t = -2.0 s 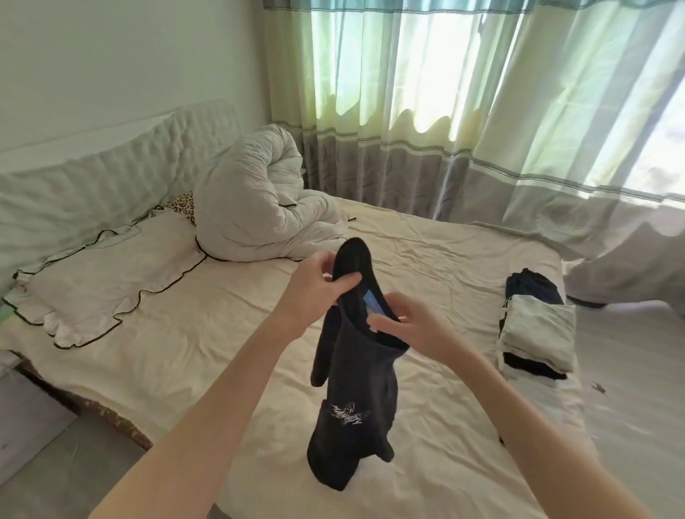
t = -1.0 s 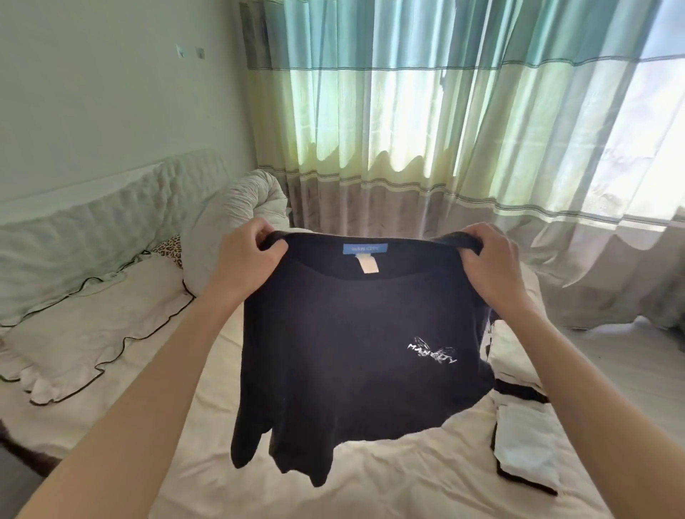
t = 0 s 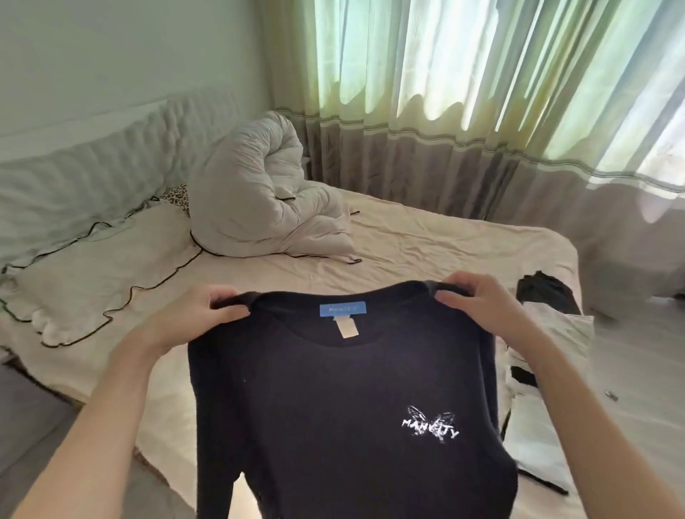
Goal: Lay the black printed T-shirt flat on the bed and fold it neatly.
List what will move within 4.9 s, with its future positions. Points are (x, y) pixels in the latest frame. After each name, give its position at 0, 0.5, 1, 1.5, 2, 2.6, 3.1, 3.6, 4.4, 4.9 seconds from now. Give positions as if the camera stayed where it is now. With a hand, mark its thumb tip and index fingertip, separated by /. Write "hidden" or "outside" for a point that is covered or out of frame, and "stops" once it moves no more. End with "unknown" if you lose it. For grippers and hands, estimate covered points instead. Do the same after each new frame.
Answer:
black printed T-shirt: (353, 428) (327, 354) (341, 385) (337, 375) (335, 375) (332, 372) (332, 374) (329, 375) (327, 391) (332, 382)
left hand: (250, 308)/(252, 315) (286, 273)/(285, 263) (246, 341)/(243, 348) (222, 333)/(233, 344) (224, 340)/(229, 333) (236, 339)/(244, 329) (226, 333)/(230, 336) (235, 362)/(236, 362) (347, 381)/(345, 364) (350, 384)/(347, 367)
right hand: (434, 293)/(433, 295) (377, 272)/(380, 263) (293, 351)/(296, 341) (293, 357)/(297, 342) (292, 354)/(296, 340) (291, 354)/(296, 341) (289, 353)/(294, 340) (257, 371)/(258, 354) (421, 339)/(415, 344) (426, 337)/(424, 336)

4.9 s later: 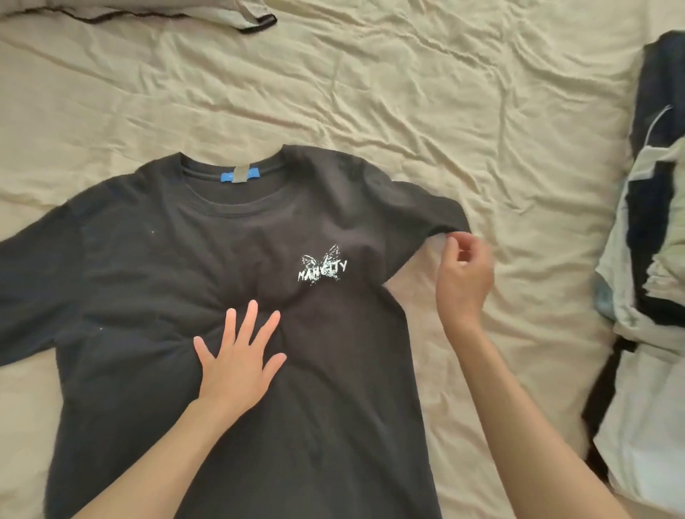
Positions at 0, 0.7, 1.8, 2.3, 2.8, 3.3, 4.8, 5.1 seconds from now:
black printed T-shirt: (236, 369) (243, 373) (264, 352) (249, 356) (237, 353) (237, 342) (251, 353) (279, 341)
left hand: (283, 349)/(273, 308) (283, 349)/(274, 308) (437, 305)/(446, 298) (356, 293)/(363, 286) (309, 244)/(298, 214) (394, 174)/(368, 183) (206, 247)/(208, 218) outside
right hand: (452, 237)/(447, 234) (491, 170)/(511, 199) (482, 207)/(481, 205) (326, 165)/(322, 175) (374, 268)/(389, 263) (373, 284)/(382, 292) (290, 303)/(306, 272) (111, 337)/(127, 298)

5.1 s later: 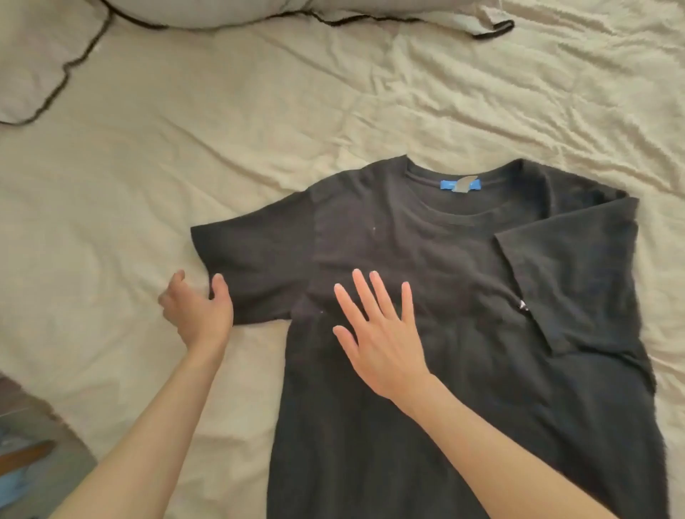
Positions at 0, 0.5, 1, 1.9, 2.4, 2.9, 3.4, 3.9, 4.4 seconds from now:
black printed T-shirt: (466, 364) (430, 362) (451, 362) (461, 374) (445, 379) (444, 411) outside outside (459, 343)
left hand: (216, 277)/(185, 276) (250, 247)/(243, 238) (307, 305)/(291, 291) (291, 421)/(274, 439) outside outside outside (206, 380)/(244, 372) (289, 423)/(282, 434)
right hand: (339, 325)/(342, 289) (347, 295)/(335, 275) (352, 230)/(366, 196) (340, 433)/(341, 392) outside outside outside outside outside

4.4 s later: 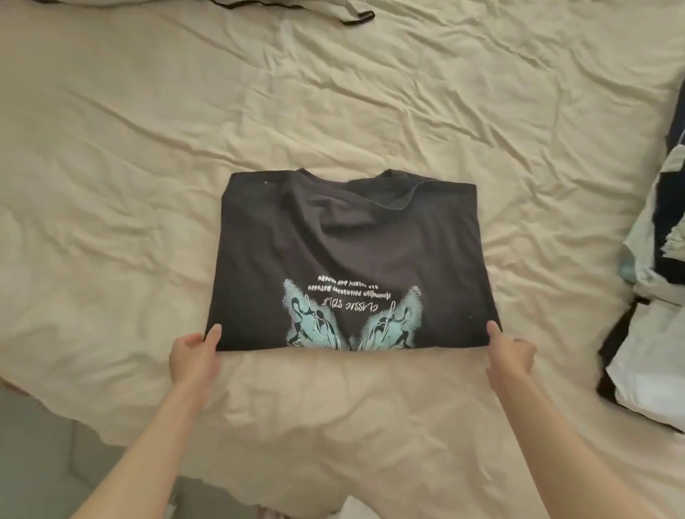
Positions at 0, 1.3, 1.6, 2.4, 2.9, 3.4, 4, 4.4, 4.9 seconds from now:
black printed T-shirt: (351, 262) (417, 33) (382, 197) (429, 309) (434, 310) (438, 307) (476, 340) (589, 331) (509, 406)
left hand: (218, 327)/(215, 339) outside (150, 234)/(160, 229) (409, 339)/(407, 331) (381, 414)/(397, 378) (362, 399)/(382, 367) (402, 371)/(405, 380) (498, 221)/(508, 234) (414, 474)/(421, 479)
right hand: (491, 325)/(506, 338) outside (581, 264)/(566, 256) (500, 394)/(492, 389) (478, 378)/(481, 394) (499, 386)/(502, 397) (550, 387)/(570, 396) outside (612, 476)/(620, 468)

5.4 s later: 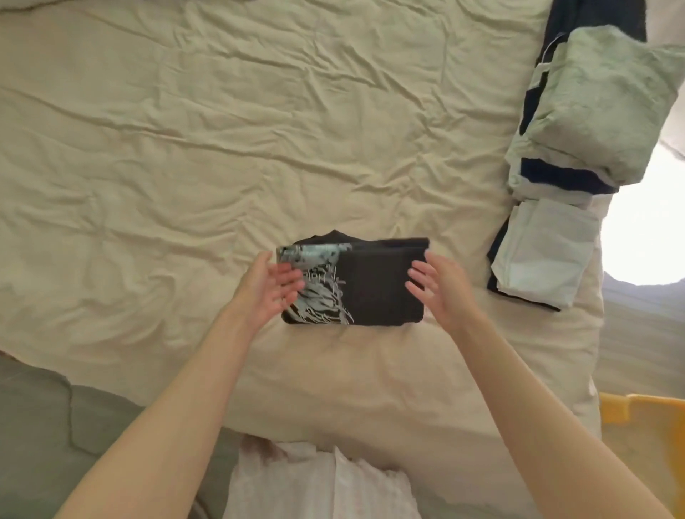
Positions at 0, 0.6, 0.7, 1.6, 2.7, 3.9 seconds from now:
black printed T-shirt: (353, 282) (351, 308) (353, 334) outside outside (632, 78)
left hand: (279, 255)/(295, 267) (298, 314)/(294, 311) (294, 343)/(292, 333) outside (682, 416)/(655, 396) (656, 101)/(620, 78)
right hand: (423, 254)/(425, 258) (399, 307)/(400, 304) (408, 332)/(403, 323) outside outside (658, 67)/(624, 54)

